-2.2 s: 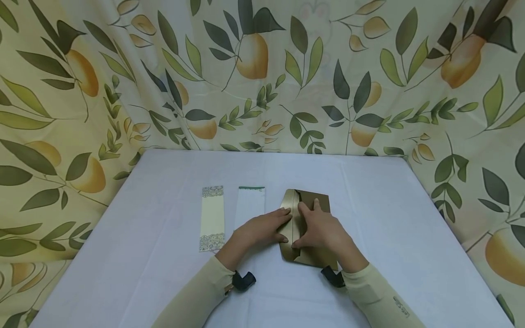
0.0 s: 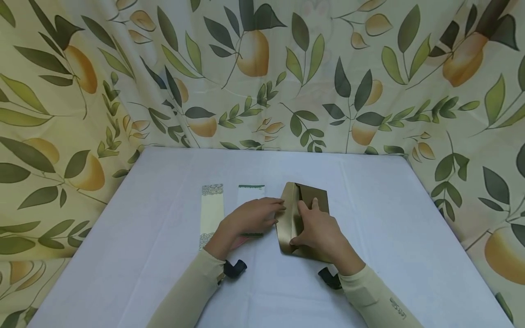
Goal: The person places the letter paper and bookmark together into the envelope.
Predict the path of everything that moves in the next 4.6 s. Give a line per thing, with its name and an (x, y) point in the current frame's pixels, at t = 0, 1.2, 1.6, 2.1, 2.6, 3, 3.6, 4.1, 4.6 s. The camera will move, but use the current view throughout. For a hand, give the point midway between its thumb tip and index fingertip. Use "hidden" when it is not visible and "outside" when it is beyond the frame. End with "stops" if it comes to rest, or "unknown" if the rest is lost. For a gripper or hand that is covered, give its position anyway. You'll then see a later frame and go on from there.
white letter paper with green borders: (249, 195) (249, 195) (249, 195) (249, 195) (249, 195) (249, 195) (249, 195) (250, 214) (253, 214)
left hand: (290, 215) (273, 204) (265, 202) (260, 200) (255, 196) (252, 197) (255, 198) (259, 204) (262, 210)

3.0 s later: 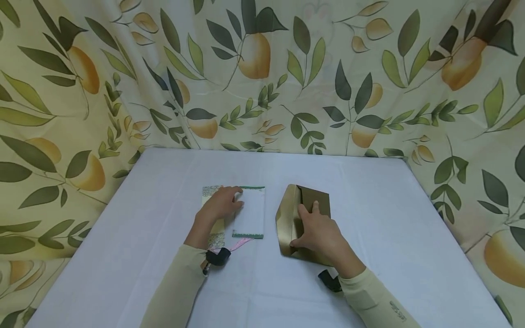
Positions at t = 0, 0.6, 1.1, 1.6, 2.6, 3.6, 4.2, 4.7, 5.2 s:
white letter paper with green borders: (250, 212) (250, 212) (254, 212) (257, 212) (257, 209) (261, 206) (266, 204) stops
left hand: (252, 198) (256, 199) (259, 206) (263, 211) (264, 207) (267, 203) (269, 203) (273, 202) (274, 203)

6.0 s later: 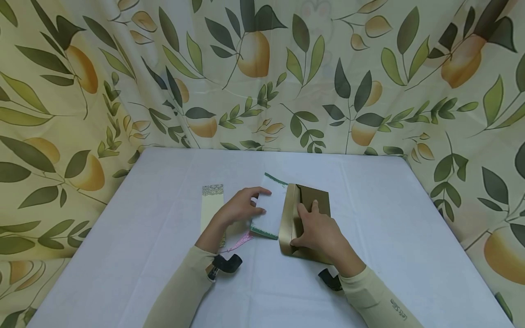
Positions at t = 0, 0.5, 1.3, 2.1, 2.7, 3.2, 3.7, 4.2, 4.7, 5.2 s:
white letter paper with green borders: (271, 206) (274, 208) (277, 211) (280, 209) (283, 211) (284, 212) (286, 214) stops
left hand: (277, 203) (279, 205) (281, 206) (284, 207) (286, 209) (289, 209) (290, 210) stops

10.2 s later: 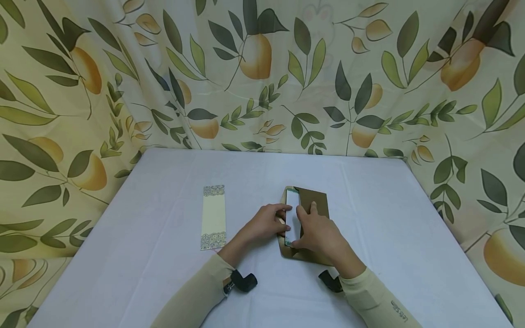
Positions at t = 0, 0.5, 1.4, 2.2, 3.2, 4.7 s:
left hand: (300, 218) (302, 218) (301, 219) (303, 221) (304, 221) (290, 211)

